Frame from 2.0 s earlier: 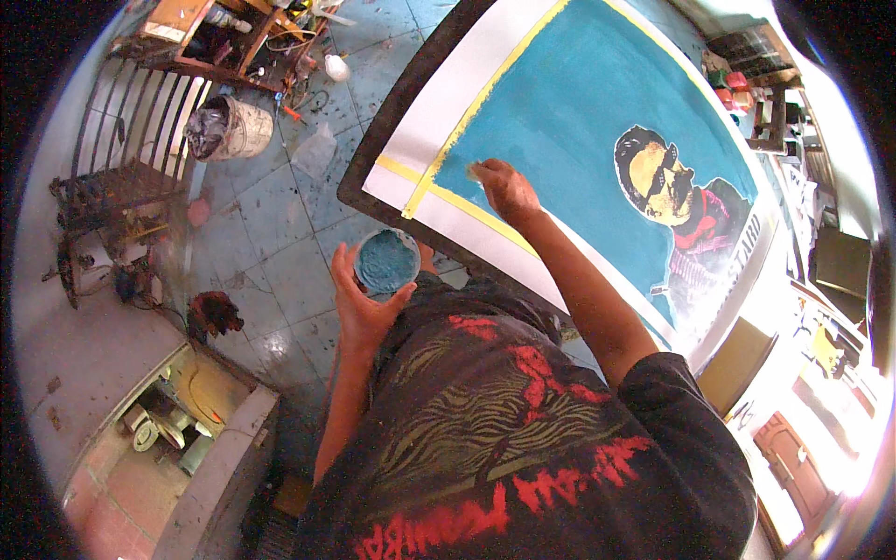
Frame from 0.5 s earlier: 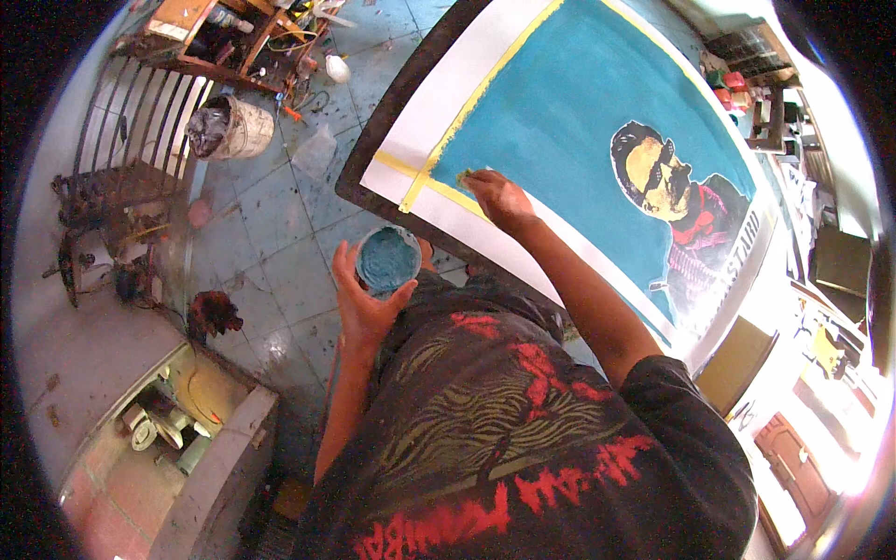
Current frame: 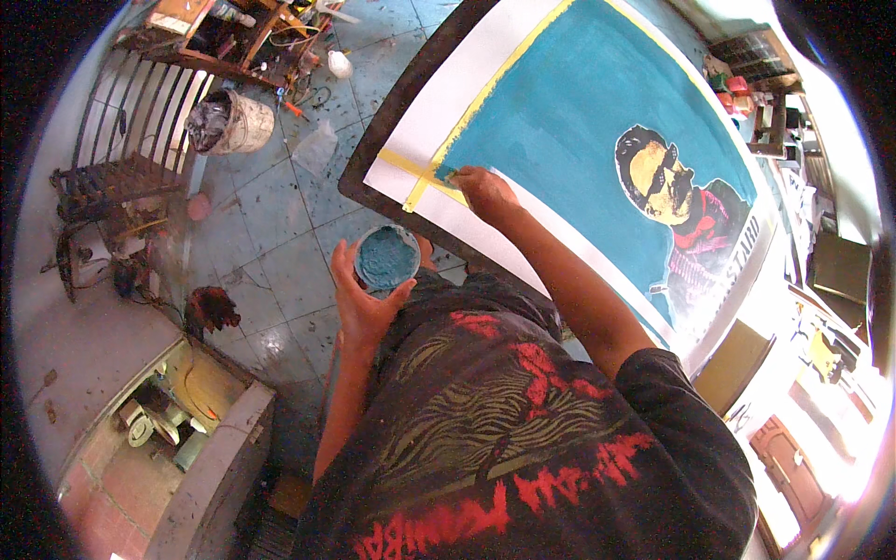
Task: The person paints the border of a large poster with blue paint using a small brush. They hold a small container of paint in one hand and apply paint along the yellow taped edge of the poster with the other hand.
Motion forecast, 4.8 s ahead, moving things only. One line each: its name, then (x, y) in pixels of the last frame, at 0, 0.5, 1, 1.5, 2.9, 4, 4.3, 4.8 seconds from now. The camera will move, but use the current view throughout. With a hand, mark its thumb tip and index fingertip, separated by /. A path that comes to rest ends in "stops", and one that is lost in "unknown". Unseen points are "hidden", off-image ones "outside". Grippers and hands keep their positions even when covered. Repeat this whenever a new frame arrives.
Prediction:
small cup of blue paint: (386, 259) (390, 255) (395, 256) (398, 262) (400, 292) (419, 308) (429, 310) (438, 321)
small paintbrush: (452, 175) (478, 185) (490, 179) (486, 165) (503, 164) (512, 172) (510, 173) (498, 169)
left hand: (414, 283)/(343, 240) (416, 280)/(347, 238) (422, 281)/(351, 236) (424, 285)/(355, 239) (424, 313)/(355, 277) (444, 328)/(371, 301) (458, 328)/(383, 302) (466, 339)/(393, 316)
right hand: (460, 184)/(449, 179) (489, 200)/(474, 191) (495, 187)/(484, 181) (493, 179)/(484, 174) (511, 177)/(497, 173) (523, 183)/(509, 176) (519, 185)/(505, 178) (501, 171)/(494, 168)

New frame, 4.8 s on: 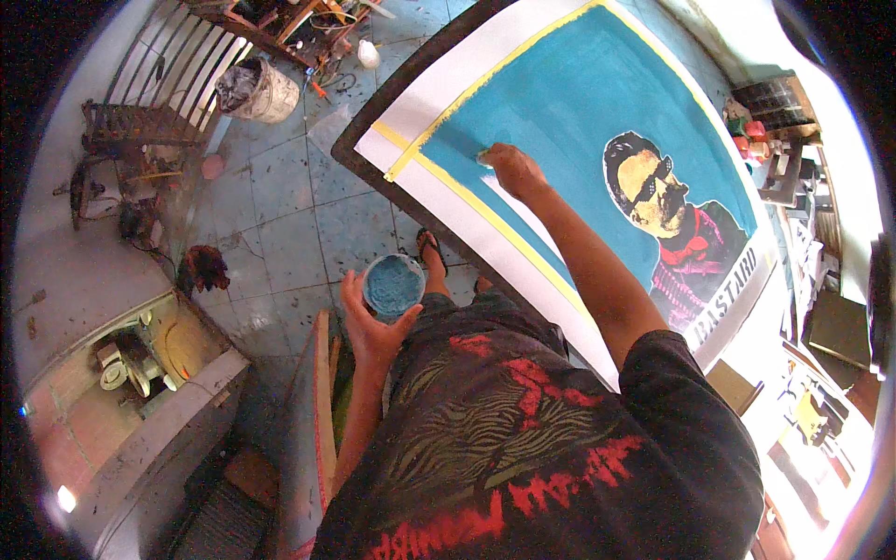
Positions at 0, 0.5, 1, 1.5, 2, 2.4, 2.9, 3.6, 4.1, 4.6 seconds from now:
small cup of blue paint: (393, 286) (446, 246) (465, 253) (468, 249) (417, 273) (401, 280) (402, 274) (410, 286) (417, 297) (418, 306)
small paintbrush: (484, 157) (483, 230) (474, 235) (478, 244) (500, 171) (491, 175) (495, 176) (499, 168) (492, 177) (512, 196)
left hand: (419, 310)/(351, 272) (470, 277)/(412, 219) (487, 281)/(444, 217) (490, 278)/(442, 213) (441, 298)/(379, 250) (430, 303)/(365, 262) (427, 297)/(361, 256) (436, 306)/(371, 267) (441, 317)/(376, 280) (444, 325)/(375, 291)
right hand: (487, 158)/(481, 156) (489, 235)/(475, 220) (484, 252)/(471, 229) (490, 266)/(476, 247) (509, 179)/(497, 169) (498, 184)/(485, 174) (506, 187)/(494, 179) (506, 177)/(494, 171) (502, 183)/(490, 176) (521, 209)/(510, 203)

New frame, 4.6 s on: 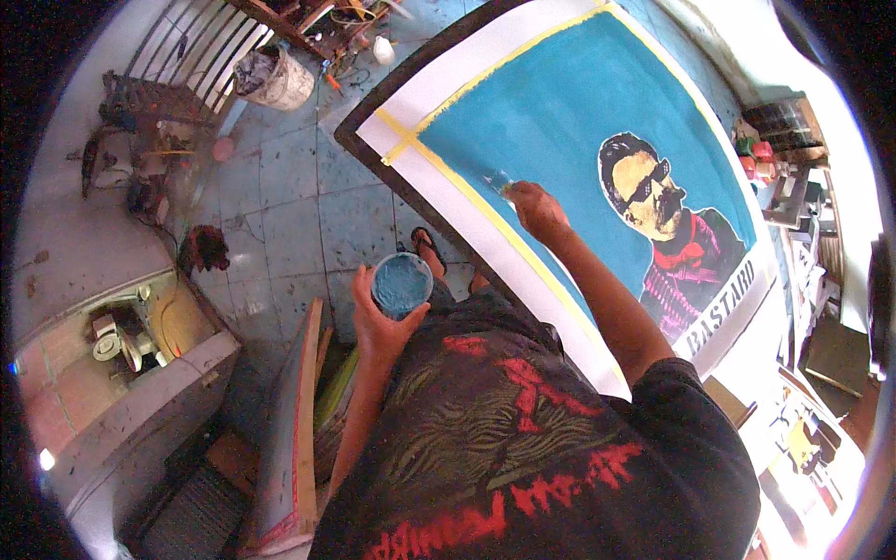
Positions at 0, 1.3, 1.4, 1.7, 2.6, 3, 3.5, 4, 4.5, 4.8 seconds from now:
small cup of blue paint: (402, 284) (372, 262) (372, 262) (379, 274) (399, 306) (400, 304) (406, 303) (410, 302) (418, 302) (419, 302)
small paintbrush: (507, 189) (518, 194) (513, 186) (496, 180) (468, 154) (470, 166) (490, 176) (515, 163) (519, 188) (514, 182)
left hand: (426, 306)/(361, 265) (394, 283)/(339, 240) (393, 285)/(337, 243) unknown
right hand: (515, 202)/(505, 196) (524, 208)/(513, 200) (517, 197)/(506, 188) (505, 189)/(492, 180) (480, 163)/(468, 160) (482, 173)/(470, 168) (499, 185)/(487, 179) (526, 174)/(512, 167) (526, 190)/(514, 187) (519, 190)/(509, 187)

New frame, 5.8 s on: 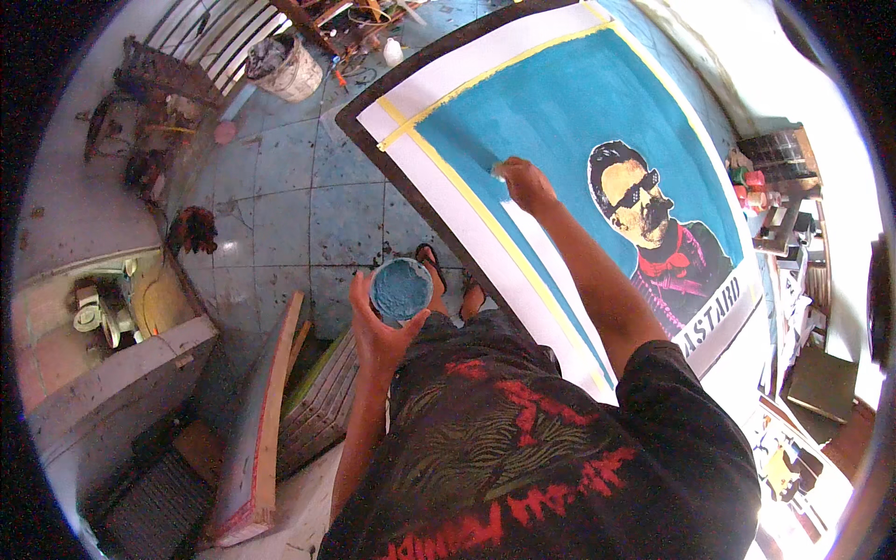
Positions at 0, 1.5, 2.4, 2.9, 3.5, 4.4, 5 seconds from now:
small cup of blue paint: (400, 290) (402, 281) (449, 246) (423, 263) (401, 276) (388, 276) (396, 275)
small paintbrush: (500, 169) (490, 160) (456, 228) (527, 179) (516, 186) (493, 158) (506, 201)
left hand: (429, 312)/(359, 272) (428, 305)/(358, 262) (471, 279)/(424, 215) (445, 291)/(386, 239) (426, 302)/(360, 257) (413, 298)/(348, 259) (425, 302)/(356, 259)
right hand: (507, 175)/(497, 175) (498, 159)/(485, 156) (469, 245)/(454, 228) (530, 185)/(522, 174) (522, 192)/(511, 185) (502, 165)/(493, 164) (513, 211)/(501, 202)

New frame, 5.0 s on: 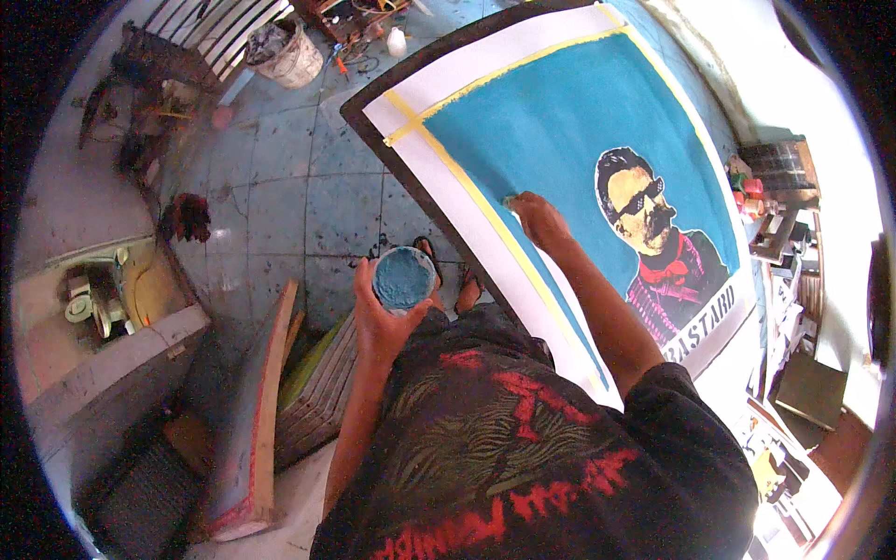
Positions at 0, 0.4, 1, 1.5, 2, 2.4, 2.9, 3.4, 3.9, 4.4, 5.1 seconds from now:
small cup of blue paint: (403, 277) (412, 286) (415, 290) (414, 293) (409, 293) (407, 288) (418, 281) (423, 282) (422, 279) (409, 257) (435, 284)
small paintbrush: (512, 203) (514, 205) (524, 208) (524, 198) (509, 163) (499, 156) (518, 217) (521, 208) (525, 200) (540, 220) (531, 214)
left hand: (432, 305)/(362, 260) (440, 313)/(370, 265) (442, 317)/(372, 270) (441, 319)/(372, 272) (433, 316)/(369, 273) (430, 311)/(365, 268) (440, 306)/(378, 260) (449, 309)/(385, 259) (441, 305)/(384, 255) (428, 284)/(374, 230) (451, 309)/(395, 256)
right hand: (519, 213)/(507, 204) (521, 211)/(509, 202) (533, 211)/(523, 205) (531, 200)/(522, 196) (512, 169)/(504, 166) (504, 158)/(495, 154) (522, 218)/(512, 213) (527, 222)/(516, 215) (532, 206)/(524, 200) (541, 231)/(533, 227) (537, 222)/(527, 214)

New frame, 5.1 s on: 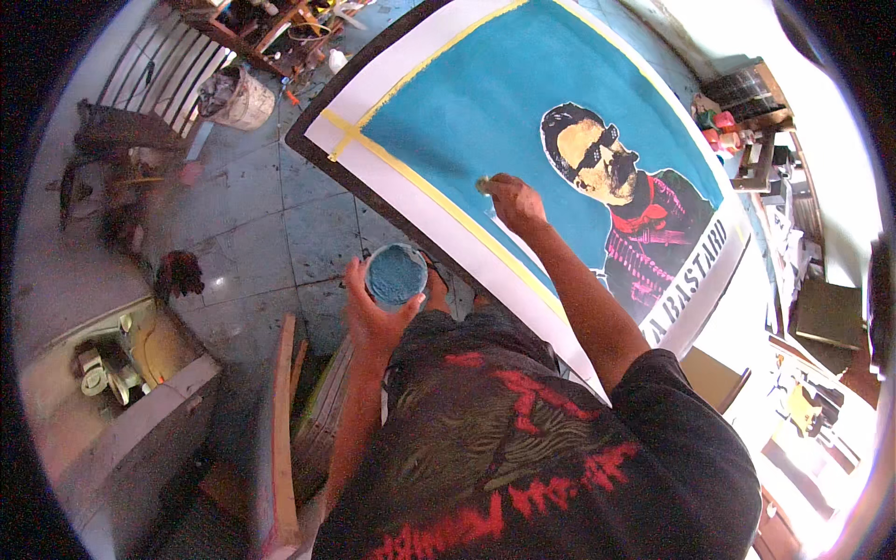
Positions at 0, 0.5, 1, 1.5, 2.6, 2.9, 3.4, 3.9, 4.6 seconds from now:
small cup of blue paint: (396, 274) (416, 299) (426, 307) (446, 303) (496, 272) (482, 266) (417, 302) stops
small paintbrush: (486, 186) (483, 188) (487, 199) (516, 209) (513, 253) (531, 241) (515, 204) (497, 187) (501, 201)
left hand: (419, 295)/(353, 256) (446, 319)/(379, 286) (452, 326)/(384, 294) (469, 323)/(407, 286) (514, 297)/(472, 239) (502, 294)/(446, 237) (445, 321)/(376, 289) (444, 326)/(372, 298) (447, 326)/(374, 298)
right hand: (493, 192)/(482, 187) (493, 191)/(481, 192) (495, 205)/(485, 202) (526, 215)/(516, 205) (522, 268)/(516, 252) (536, 247)/(532, 234) (525, 207)/(514, 200) (503, 194)/(493, 190) (508, 215)/(498, 210)

